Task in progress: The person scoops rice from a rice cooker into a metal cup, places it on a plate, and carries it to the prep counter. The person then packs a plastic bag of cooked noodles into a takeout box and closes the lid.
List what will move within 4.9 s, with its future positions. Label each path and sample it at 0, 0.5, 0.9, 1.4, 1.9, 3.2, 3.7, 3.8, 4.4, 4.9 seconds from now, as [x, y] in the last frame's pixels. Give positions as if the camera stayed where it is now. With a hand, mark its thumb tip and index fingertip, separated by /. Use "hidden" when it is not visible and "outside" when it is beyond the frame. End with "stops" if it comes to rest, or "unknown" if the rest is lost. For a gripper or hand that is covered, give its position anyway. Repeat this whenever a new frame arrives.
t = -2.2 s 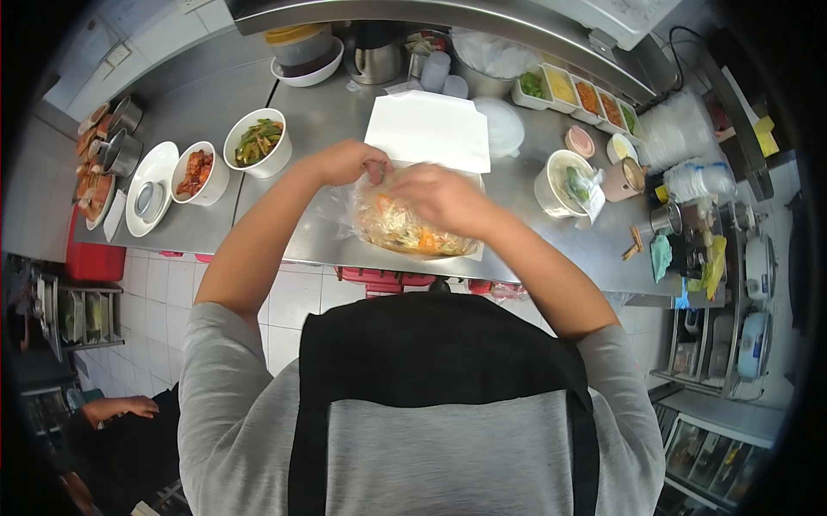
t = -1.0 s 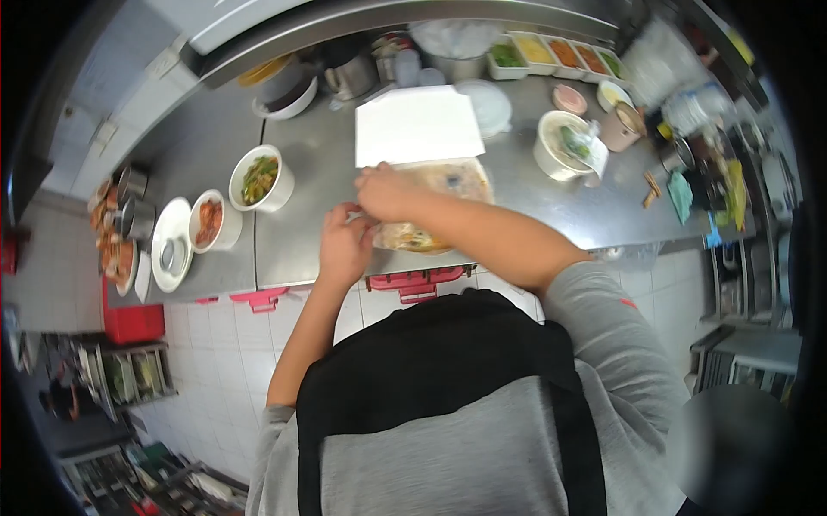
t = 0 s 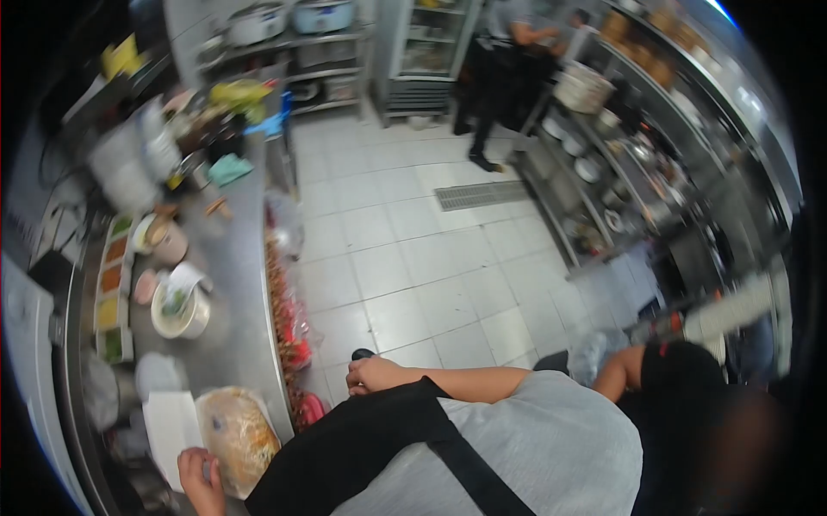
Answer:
green cleaning cloth: [229, 169] [229, 169] [229, 169] [229, 169] [229, 169] [229, 169] [221, 171] [221, 169] [220, 267] [230, 274]
left hand: [216, 466]/[209, 462] [206, 462]/[200, 450] [214, 466]/[203, 452] [210, 426]/[211, 407] [208, 410]/[218, 400] [218, 492]/[191, 472] [276, 478]/[240, 467] [289, 479]/[254, 472] [275, 496]/[239, 494] [283, 490]/[250, 503]
right hand: [356, 391]/[358, 384] [367, 374]/[364, 369] [262, 393]/[259, 388] [238, 410]/[227, 406] [237, 403]/[234, 399] [280, 250]/[262, 225] [227, 178]/[222, 169] [225, 176]/[225, 165] [227, 265]/[217, 249] [245, 386]/[244, 395]

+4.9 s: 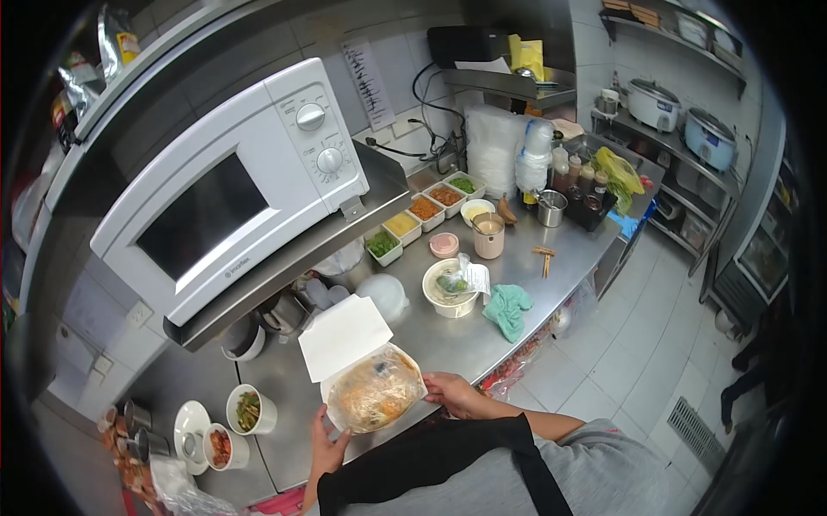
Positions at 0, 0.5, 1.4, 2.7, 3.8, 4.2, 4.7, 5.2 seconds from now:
green cleaning cloth: [507, 310] [507, 310] [507, 310] [507, 310] [489, 325] [413, 347] [421, 347] [403, 331]
left hand: [351, 434]/[325, 409] [328, 416]/[306, 404] [326, 409]/[335, 402] [338, 412]/[334, 400] [381, 407]/[369, 381] [403, 382]/[400, 362] stops
right hand: [428, 377]/[420, 378] [422, 384]/[418, 378] [417, 402]/[410, 381] [413, 389]/[408, 362] [483, 325]/[480, 313] [412, 351]/[404, 339] [416, 348]/[410, 340] [403, 330]/[396, 323]

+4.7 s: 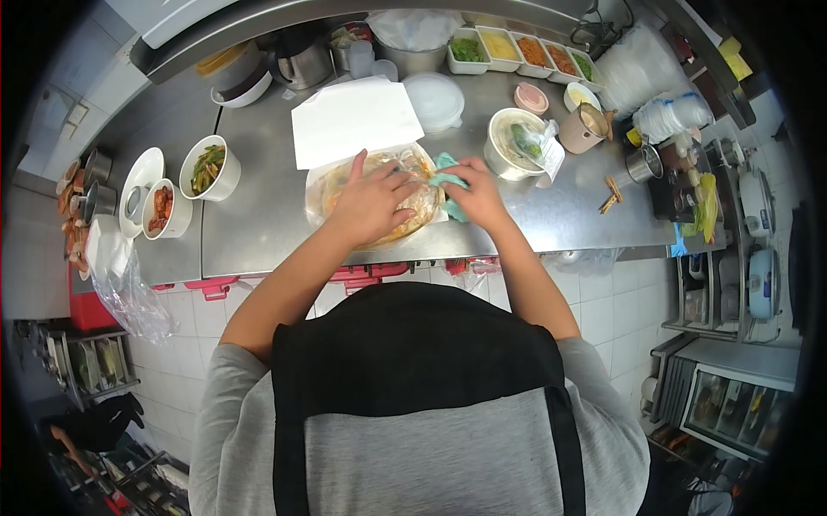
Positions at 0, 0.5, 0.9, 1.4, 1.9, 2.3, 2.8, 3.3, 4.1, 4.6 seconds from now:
white cardboard takeout box: [367, 163] [367, 163] [367, 163] [367, 163] [362, 156] [360, 154] [361, 153] [355, 153] [357, 169] [354, 182]
green cleaning cloth: [450, 184] [442, 155] [453, 207] [481, 198] stops
left hand: [407, 213]/[417, 186] [408, 212]/[417, 188] [401, 178]/[409, 161] [306, 215]/[305, 199] [293, 149]/[288, 143] [291, 141]/[292, 141] [300, 124]/[310, 123] [287, 89]/[284, 86] [301, 89]/[290, 92] [298, 132]/[292, 123]
right hand: [445, 184]/[444, 170] [444, 153]/[441, 140] [455, 195]/[445, 177] [435, 131]/[436, 127] [410, 112]/[420, 105] [421, 105]/[413, 105] [405, 95]/[394, 94] [403, 62]/[396, 58] [396, 71]/[395, 69] [408, 104]/[405, 100]

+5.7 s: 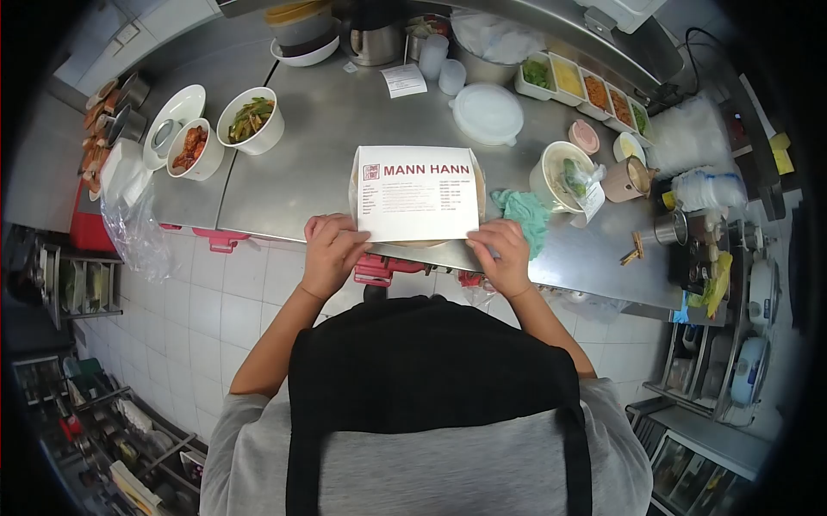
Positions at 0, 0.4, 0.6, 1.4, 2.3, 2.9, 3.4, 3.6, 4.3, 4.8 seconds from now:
white cardboard takeout box: [416, 196] [421, 194] [420, 192] [421, 196] [424, 192] [420, 193] [427, 205] [437, 228] [619, 328] [646, 291]
left hand: [367, 246]/[365, 236] [381, 242]/[372, 226] [382, 243]/[373, 224] [390, 244]/[392, 221] [441, 210]/[460, 182] [388, 198]/[357, 155] [392, 222]/[381, 181] [396, 247]/[391, 198] [593, 344]/[596, 293] [632, 315]/[626, 275]
right hand: [473, 242]/[474, 233] [473, 234]/[475, 223] [474, 234]/[476, 222] [511, 232]/[508, 220] [453, 245]/[466, 215] [458, 240]/[480, 212] [453, 237]/[463, 229] [462, 262]/[472, 255] [624, 359]/[628, 348] [658, 313]/[658, 301]

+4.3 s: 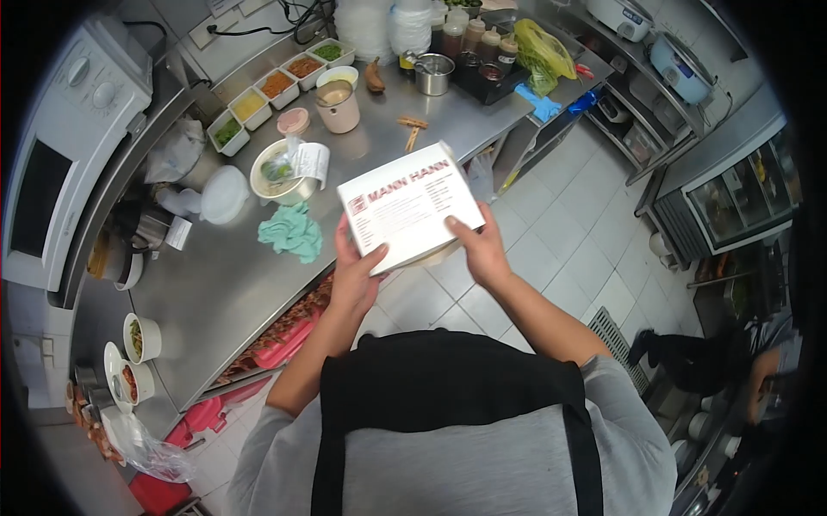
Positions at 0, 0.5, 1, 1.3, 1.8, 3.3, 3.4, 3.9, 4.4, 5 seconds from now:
white cardboard takeout box: [411, 208] [441, 143] [426, 133] [426, 133] [398, 113] [392, 122] stops
left hand: [388, 250]/[353, 215] [444, 176]/[402, 160] [437, 171]/[383, 172] [413, 161]/[379, 162] [373, 104]/[335, 84] [483, 250]/[482, 256] [498, 245]/[497, 251] [511, 194]/[506, 200] [531, 150]/[526, 157] [609, 156]/[606, 167]
right hand: [449, 220]/[455, 204] [478, 141]/[474, 131] [484, 100]/[467, 107] [501, 127]/[485, 122] [477, 127]/[470, 125] [590, 49]/[590, 48] [574, 44]/[573, 43] [584, 15]/[584, 11] outside outside

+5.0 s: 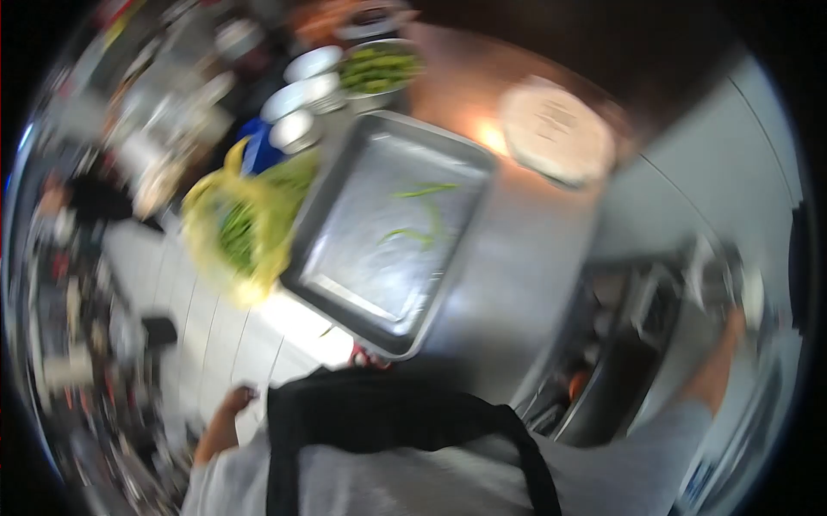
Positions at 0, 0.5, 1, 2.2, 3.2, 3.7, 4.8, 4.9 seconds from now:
white plastic rice paddle: hidden hidden outside [132, 188] [130, 185] [117, 193] [139, 184] [138, 184]
left hand: [262, 386]/[256, 381] [273, 413]/[267, 405] [265, 411]/[262, 404] [151, 294]/[144, 291] [149, 208]/[145, 210] stops
right hand: [724, 292]/[731, 290] [732, 310]/[737, 316] [751, 172]/[735, 81] [128, 185]/[133, 180] [124, 174]/[129, 169] [113, 181]/[115, 177] [134, 171]/[138, 169] [132, 170]/[136, 167]

